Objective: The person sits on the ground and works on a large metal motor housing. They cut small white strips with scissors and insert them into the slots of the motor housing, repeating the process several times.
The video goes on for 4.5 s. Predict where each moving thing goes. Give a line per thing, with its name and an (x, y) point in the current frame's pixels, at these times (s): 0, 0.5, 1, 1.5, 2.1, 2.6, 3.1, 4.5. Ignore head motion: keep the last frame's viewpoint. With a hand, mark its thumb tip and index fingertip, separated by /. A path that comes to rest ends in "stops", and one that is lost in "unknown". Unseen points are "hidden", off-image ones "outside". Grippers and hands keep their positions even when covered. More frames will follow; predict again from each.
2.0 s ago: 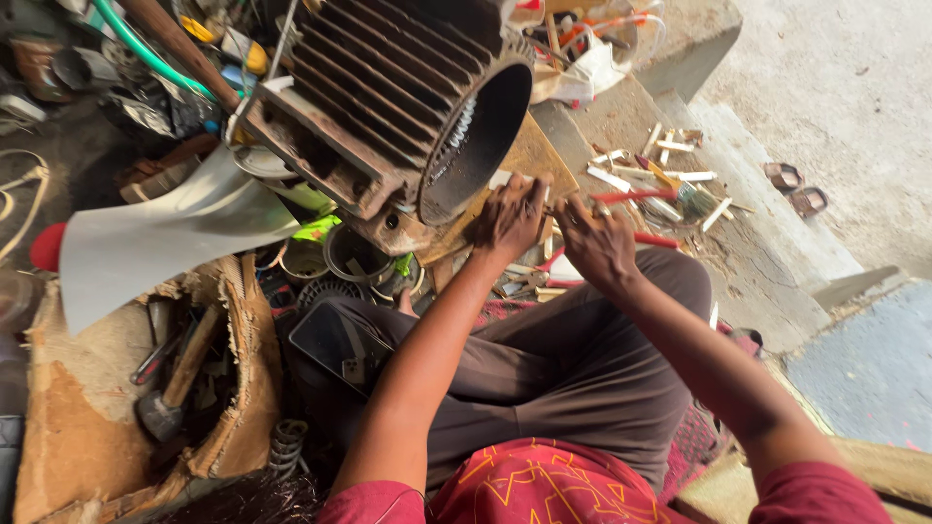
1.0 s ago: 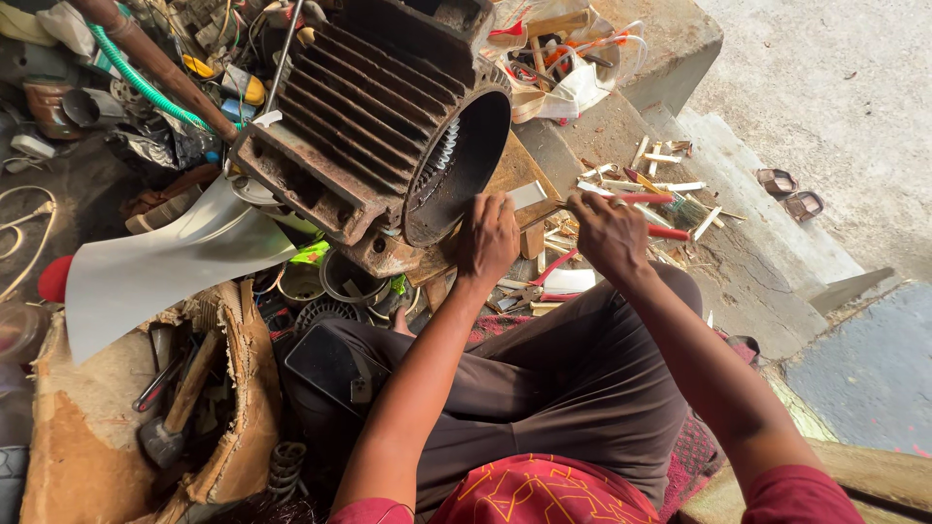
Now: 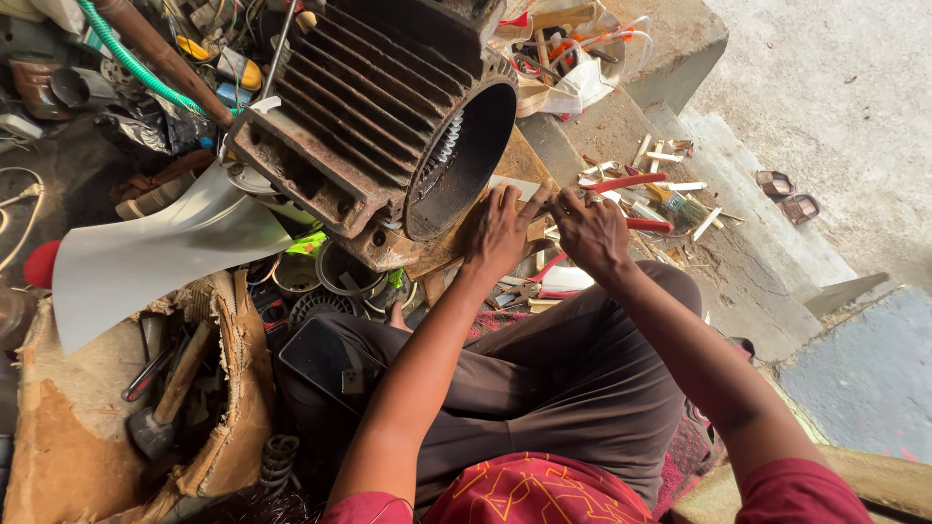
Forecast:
red-handled pliers: (609, 199) (605, 189) (605, 191) (608, 202) (598, 263) (501, 312) stops
small white insulation strip: (515, 188) (518, 185) (521, 185) (521, 185) (514, 197) (491, 232) (484, 253) (450, 280)
left hand: (521, 233)/(546, 187) (539, 233)/(538, 187) (545, 229)/(538, 187) (540, 222)/(539, 187) (539, 222)/(538, 201) (477, 233)/(480, 231) (486, 261)/(483, 252) (450, 277)/(444, 274)
right hand: (568, 217)/(556, 196) (563, 207)/(557, 189) (567, 202)/(555, 185) (569, 218)/(563, 198) (557, 267)/(547, 247) (532, 260)/(534, 239) (510, 280)/(496, 237) (468, 283)/(462, 260)

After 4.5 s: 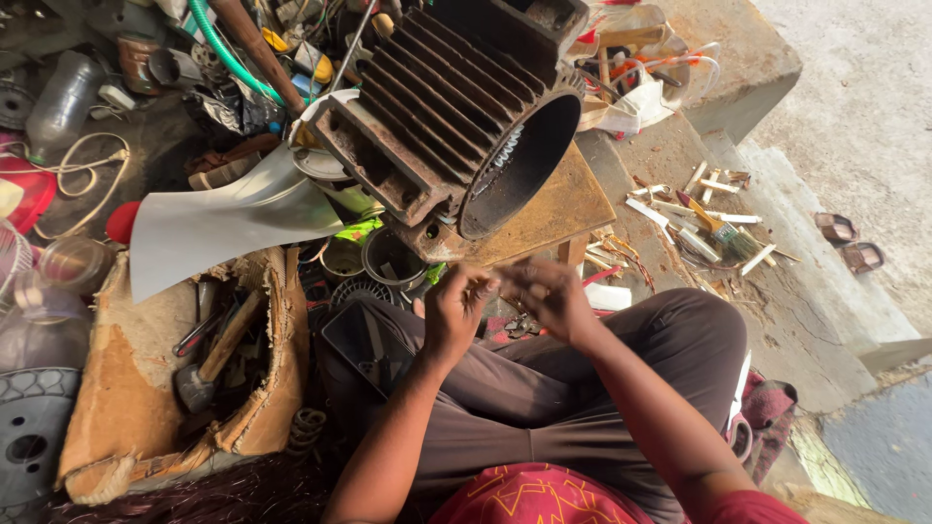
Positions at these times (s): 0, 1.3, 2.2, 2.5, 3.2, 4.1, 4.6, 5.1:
small white insulation strip: (492, 282) (502, 174) hidden hidden hidden (491, 168) (491, 166) (492, 159)
large finned metal motor housing: (453, 119) (455, 111) (455, 112) (453, 110) (446, 113) (413, 139) (417, 137) (427, 138)
left hand: (493, 279)/(486, 276) (433, 148)/(439, 161) (432, 149)/(438, 165) (422, 142)/(440, 155) (300, 102)/(319, 105) (384, 113)/(393, 123) (388, 117)/(396, 125) (401, 108)/(407, 117)
right hand: (509, 287)/(506, 264) (496, 186)/(500, 169) (497, 177)/(504, 167) (497, 173)/(500, 173) (500, 176)/(500, 169) (493, 178)/(495, 173) (493, 178)/(498, 172) (492, 179)/(491, 165)

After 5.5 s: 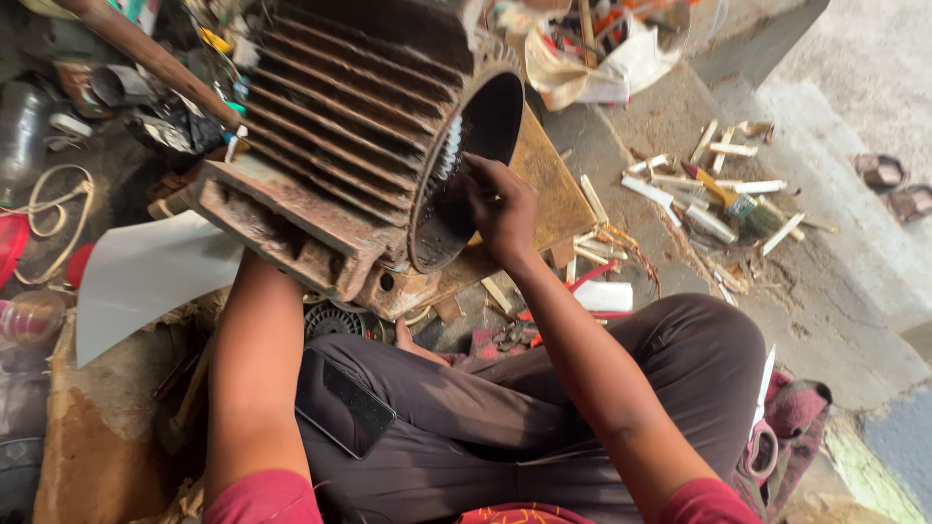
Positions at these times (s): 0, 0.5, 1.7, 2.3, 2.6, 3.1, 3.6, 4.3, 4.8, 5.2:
small white insulation strip: hidden hidden (567, 271) (512, 325) (513, 328) (506, 332) (508, 331) (506, 329) (500, 320) (496, 314)
large finned metal motor housing: (367, 146) (349, 167) stops
left hand: (295, 111)/(310, 115) (378, 355)/(402, 372) (520, 313)/(513, 303) (499, 301)/(502, 294) (497, 301)/(501, 295) (491, 307)/(489, 300) (494, 303)/(495, 298) (488, 303)/(491, 300) (490, 304)/(490, 301) (482, 303)/(490, 298)
right hand: (468, 181)/(469, 158) (554, 286)/(553, 277) (570, 275)/(567, 260) (517, 295)/(515, 292) (516, 304)/(510, 298) (506, 305)/(503, 301) (503, 303)/(504, 296) (501, 303)/(502, 298) (500, 305)/(502, 299) (500, 297)/(503, 297)

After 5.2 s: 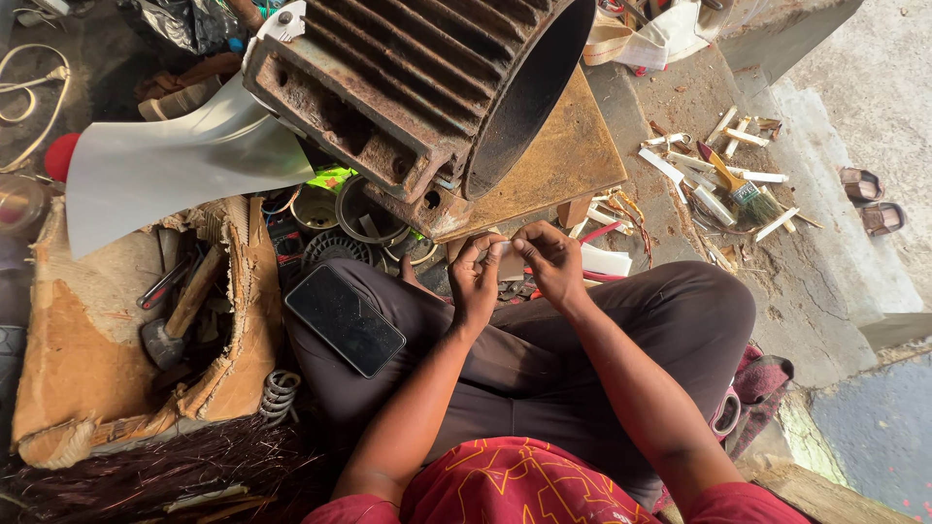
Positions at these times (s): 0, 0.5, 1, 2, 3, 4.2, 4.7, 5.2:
red-handled pliers: hidden hidden (552, 270) (705, 210) (659, 195) (663, 174) (664, 170) (655, 183)
small white insulation strip: (510, 259) (517, 264) (530, 228) (554, 158) (555, 158) (552, 155) (566, 160) (549, 156)
left hand: (498, 246)/(506, 243) (514, 255)/(512, 248) (556, 189)/(565, 182) (556, 203)/(584, 181) (576, 203)/(580, 180) (569, 188)/(574, 166) (572, 178)/(573, 141) (581, 201)/(582, 158)
right hand: (515, 243)/(518, 244) (525, 251)/(527, 249) (529, 276)/(517, 264) (661, 195)/(634, 187) (623, 200)/(606, 166) (622, 182)/(612, 152) (617, 189)/(605, 156) (616, 192)/(605, 159)

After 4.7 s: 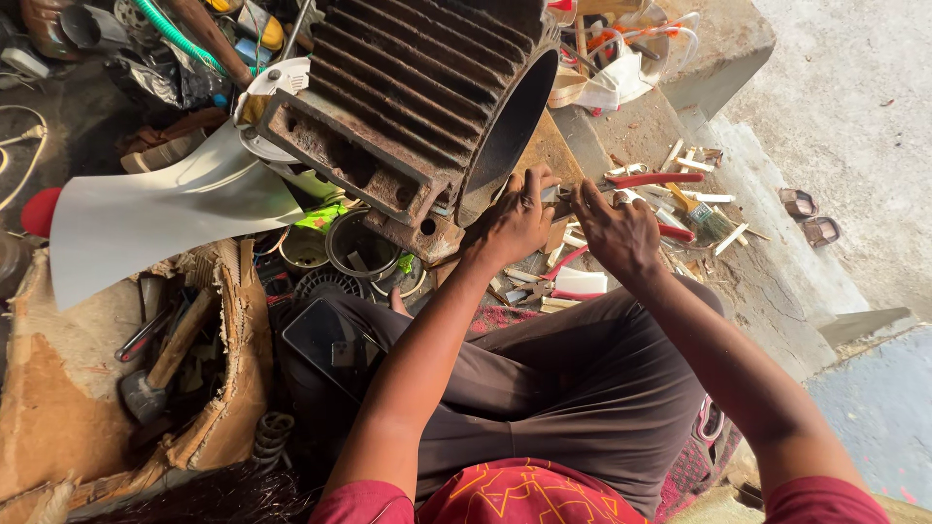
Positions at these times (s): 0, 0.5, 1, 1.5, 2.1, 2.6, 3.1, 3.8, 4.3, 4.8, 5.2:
red-handled pliers: (629, 195) (623, 206) (621, 211) (620, 214) (614, 222) (612, 235) (656, 245) (532, 298) (517, 310) stops
small white insulation strip: (542, 191) (526, 189) (521, 189) (523, 183) (523, 183) (524, 182) (538, 179) (532, 202) (544, 227) (561, 206) (565, 192)
left hand: (548, 207)/(547, 174) (558, 227)/(556, 189) (554, 220)/(545, 180) (544, 210)/(553, 192) (552, 208)/(551, 190) (548, 206)/(548, 190) (556, 217)/(554, 200) (514, 232)/(523, 223) (514, 254)/(522, 245) (557, 192)/(540, 175) (567, 197)/(545, 173)
right hand: (589, 215)/(576, 186) (589, 218)/(576, 189) (578, 228)/(571, 193) (574, 227)/(571, 197) (575, 237)/(569, 202) (571, 242)/(567, 213) (628, 234)/(615, 207) (515, 306)/(503, 304) (566, 229)/(560, 223) (572, 245)/(560, 246) (606, 260)/(603, 250)

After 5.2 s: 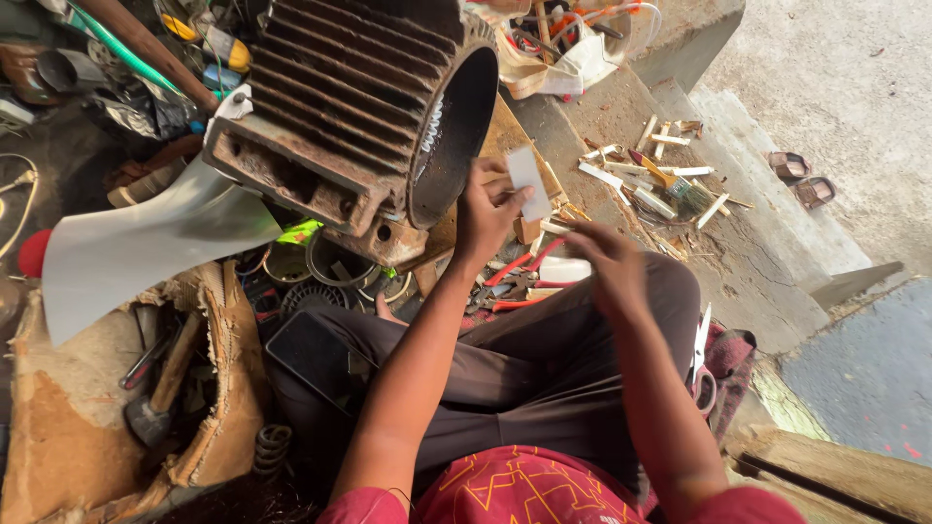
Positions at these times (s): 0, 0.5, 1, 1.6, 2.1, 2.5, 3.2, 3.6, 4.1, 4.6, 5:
small white insulation strip: (527, 183) (517, 163) (513, 155) (509, 150) (512, 151) (511, 152) (512, 151) (512, 152) (515, 153) stops
pink-handled scissors: (700, 361) (701, 342) (702, 340) (524, 240) (520, 237) (519, 238) (518, 238) (519, 238) (520, 231) stops
left hand: (529, 188)/(506, 166) (523, 181)/(510, 153) (521, 178)/(509, 141) (517, 176)/(504, 141) (519, 178)/(506, 142) (520, 179)/(505, 141) (521, 179)/(507, 142) stops
right hand: (578, 246)/(577, 236) (689, 351)/(702, 362) (686, 346)/(727, 343) (536, 274)/(535, 241) (535, 270)/(534, 235) (534, 270)/(534, 235) (533, 270)/(533, 238) (532, 274)/(536, 240) (533, 265)/(537, 233) stops

